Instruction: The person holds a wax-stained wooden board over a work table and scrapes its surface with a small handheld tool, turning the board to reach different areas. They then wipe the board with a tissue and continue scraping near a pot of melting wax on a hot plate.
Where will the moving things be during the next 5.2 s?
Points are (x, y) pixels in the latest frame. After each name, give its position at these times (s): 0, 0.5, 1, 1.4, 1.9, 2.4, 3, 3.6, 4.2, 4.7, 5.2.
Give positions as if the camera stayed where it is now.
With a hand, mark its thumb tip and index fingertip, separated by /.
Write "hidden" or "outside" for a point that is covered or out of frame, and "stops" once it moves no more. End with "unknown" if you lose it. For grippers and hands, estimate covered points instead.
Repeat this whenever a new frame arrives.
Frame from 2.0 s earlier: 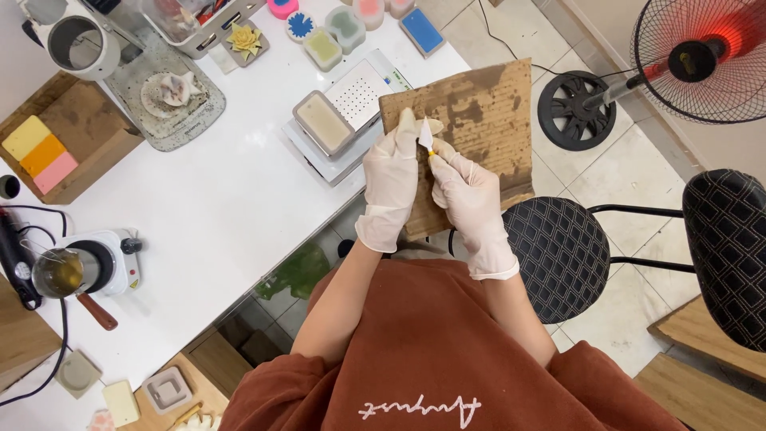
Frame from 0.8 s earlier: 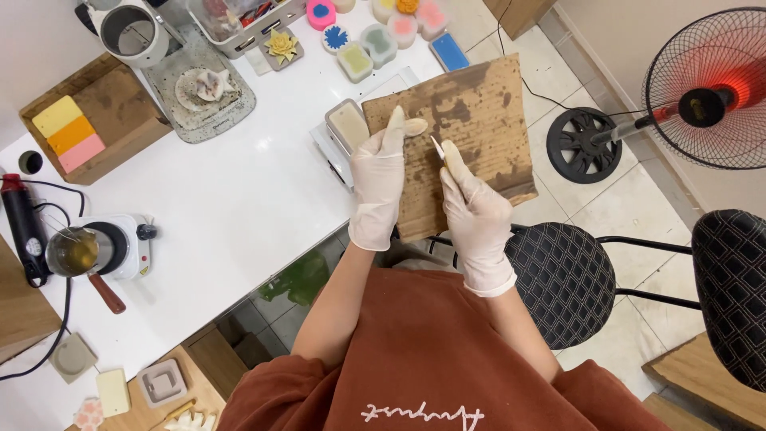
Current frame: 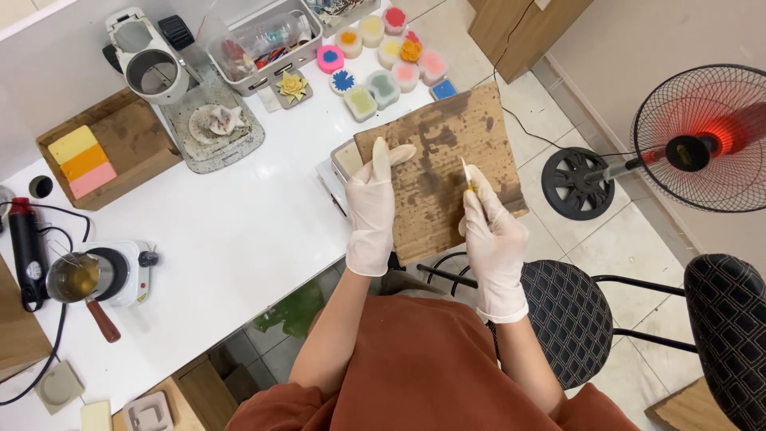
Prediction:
stained brown board: (442, 171) (467, 169) (485, 206) (487, 211) (479, 236) (473, 194) (453, 207) (362, 212) (282, 250) (353, 199) (434, 150)
yellow-handled scraper tool: (470, 184) (545, 164) (491, 193) (486, 187) (516, 217) (474, 185) (488, 168) (508, 152) (385, 152) (412, 101) (412, 101)
left hand: (386, 147)/(407, 150) (422, 166)/(457, 163) (467, 245)/(484, 200) (469, 248)/(476, 227) (453, 274)/(478, 258) (431, 272)/(418, 270) (443, 253)/(425, 201) (344, 237)/(342, 226) (215, 296)/(237, 269) (285, 219)/(312, 202) (380, 160)/(389, 153)
right hand: (463, 197)/(471, 171) (466, 188)/(471, 161) (523, 187)/(526, 163) (521, 177)/(529, 159) (506, 233)/(512, 237) (457, 200)/(465, 195) (464, 198)/(468, 198) (510, 158)/(495, 169) (401, 143)/(404, 150) (473, 130)/(468, 122) (423, 211)/(432, 207)

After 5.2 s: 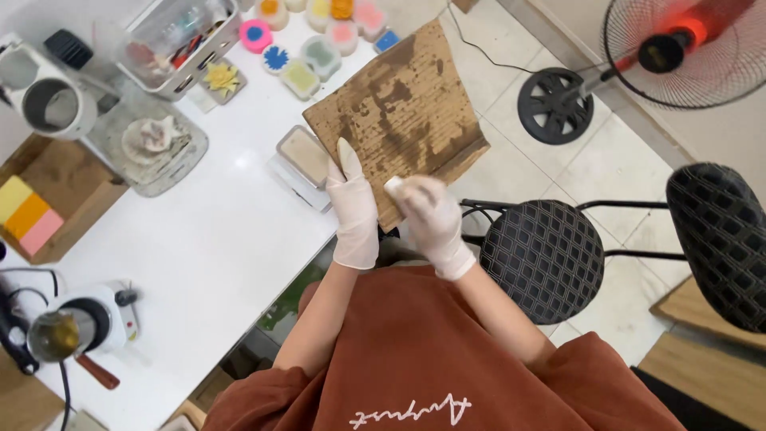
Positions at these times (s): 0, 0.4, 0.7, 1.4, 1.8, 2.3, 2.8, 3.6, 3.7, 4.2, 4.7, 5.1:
stained brown board: (399, 122) (392, 125) (392, 135) (393, 164) (437, 173) (439, 142) (424, 122) (447, 145) (445, 153) (455, 152) (401, 117) (394, 115)
crumpled white tissue: (394, 187) (410, 172) (449, 151) (479, 86) (432, 89) (420, 234) (419, 197) (408, 225) (401, 138) (399, 117) (450, 125) (420, 167)
left hand: (343, 146)/(353, 135) (341, 140)/(341, 128) (350, 148)/(350, 135) (355, 155)/(360, 144) (371, 145)/(391, 138) (379, 144)/(403, 133) (359, 132)/(384, 117) (371, 131)/(404, 126) (375, 128)/(409, 123) (427, 169)/(430, 138) (374, 144)/(375, 126) (355, 148)/(349, 130)
right hand: (397, 194)/(404, 189) (404, 180)/(412, 174) (445, 156)/(453, 148) (472, 89)/(478, 85) (440, 90)/(445, 77) (421, 241)/(416, 236) (421, 205)/(416, 198) (413, 230)/(403, 228) (403, 168)/(394, 160) (408, 134)/(396, 124) (454, 138)/(453, 122) (428, 175)/(420, 171)

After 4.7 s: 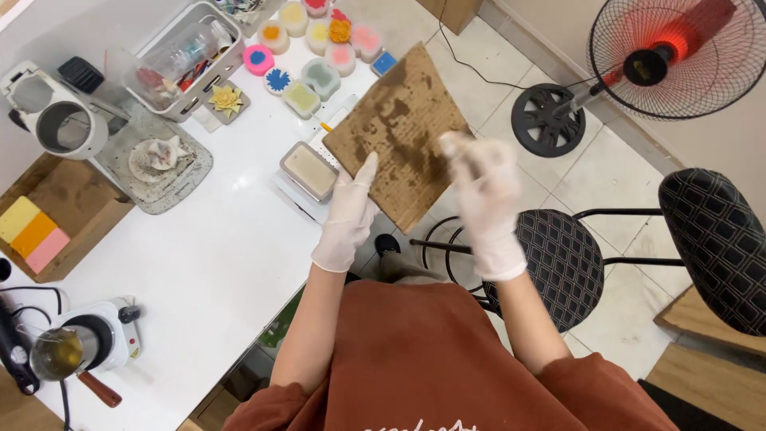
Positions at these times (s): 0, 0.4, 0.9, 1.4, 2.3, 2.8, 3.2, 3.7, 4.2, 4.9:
stained brown board: (401, 135) (394, 134) (365, 170) (259, 267) (263, 236) (268, 216) (277, 217) (277, 217) (289, 205) (280, 219)
crumpled white tissue: (450, 144) (421, 183) (550, 147) (471, 158) (378, 243) (263, 256) (175, 244) (155, 240) (186, 206) (154, 228)
left hand: (376, 161)/(377, 144) (357, 165)/(352, 147) (319, 202)/(318, 180) (211, 310)/(236, 285) (307, 266)/(265, 280) (310, 253)/(266, 255) (309, 291)/(290, 286) (312, 319)/(298, 319) (318, 238)/(297, 246) (325, 280)/(330, 276)
right hand: (454, 156)/(453, 141) (429, 191)/(421, 187) (543, 143)/(543, 143) (476, 153)/(472, 141) (383, 236)/(369, 241) (265, 254)/(259, 249) (179, 245)/(171, 242) (156, 245)/(155, 241) (194, 214)/(196, 208) (151, 228)/(161, 228)

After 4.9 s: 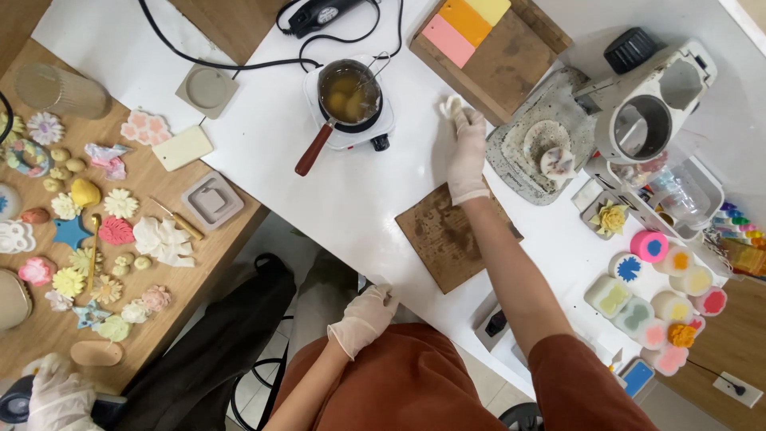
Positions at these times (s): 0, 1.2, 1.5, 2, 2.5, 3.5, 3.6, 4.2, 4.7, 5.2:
stained brown board: (452, 232) (452, 232) (452, 232) (452, 232) (452, 232) (452, 232) (452, 232) (433, 231) (413, 221) (412, 203)
crumpled white tissue: (451, 108) (345, 191) (344, 196) (320, 196) (310, 214) (371, 277) (405, 284) (440, 335) (473, 301) (482, 238)
left hand: (397, 298)/(391, 293) (345, 308)/(339, 311) (340, 318)/(332, 318) (333, 322)/(325, 323) (330, 324)/(322, 322) (308, 326)/(297, 333) (329, 296)/(317, 305) (433, 311)/(458, 284) (405, 304)/(427, 284) (398, 290)/(396, 250)
right hand: (456, 108)/(447, 111) (339, 211)/(332, 193) (341, 215)/(327, 201) (312, 212)/(298, 195) (311, 222)/(294, 223) (367, 296)/(361, 288) (408, 298)/(403, 281) (446, 349)/(443, 333) (483, 321)/(484, 305) (488, 267)/(496, 234)

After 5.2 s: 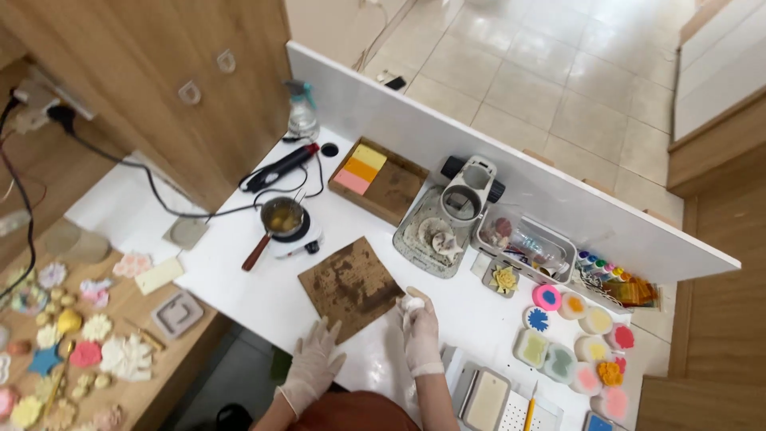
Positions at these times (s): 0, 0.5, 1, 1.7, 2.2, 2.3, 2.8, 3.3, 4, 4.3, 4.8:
yellow-handled scraper tool: (529, 413) (529, 413) (529, 413) (529, 413) (529, 413) (529, 413) (512, 422) (345, 258) (322, 227) stops
crumpled white tissue: (410, 304) (391, 290) (349, 264) (392, 275) (375, 267) (387, 265) stops
left hand: (344, 357)/(337, 323) (258, 327)/(263, 323) (241, 272)/(248, 269) (233, 287)/(241, 284) (250, 291)/(255, 290) (255, 293)/(259, 291) (290, 307)/(296, 306) (291, 265)/(304, 264) (289, 254)/(303, 251) (281, 243)/(300, 248) (282, 249)/(302, 251)
right hand: (411, 318)/(411, 291) (394, 267)/(389, 277) (325, 245)/(331, 249) (359, 253)/(371, 250) (356, 257)/(370, 242) (380, 279)/(390, 265) (519, 405)/(529, 413) (349, 267)/(351, 263) (309, 240)/(315, 238) stops

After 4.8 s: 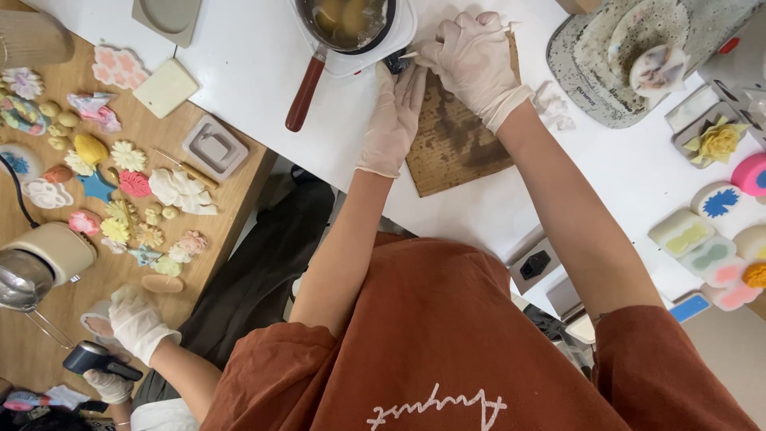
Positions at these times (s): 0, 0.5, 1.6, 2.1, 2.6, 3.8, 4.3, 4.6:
yellow-handled scraper tool: (455, 43) (453, 41) (457, 42) (463, 45) (457, 58) stops

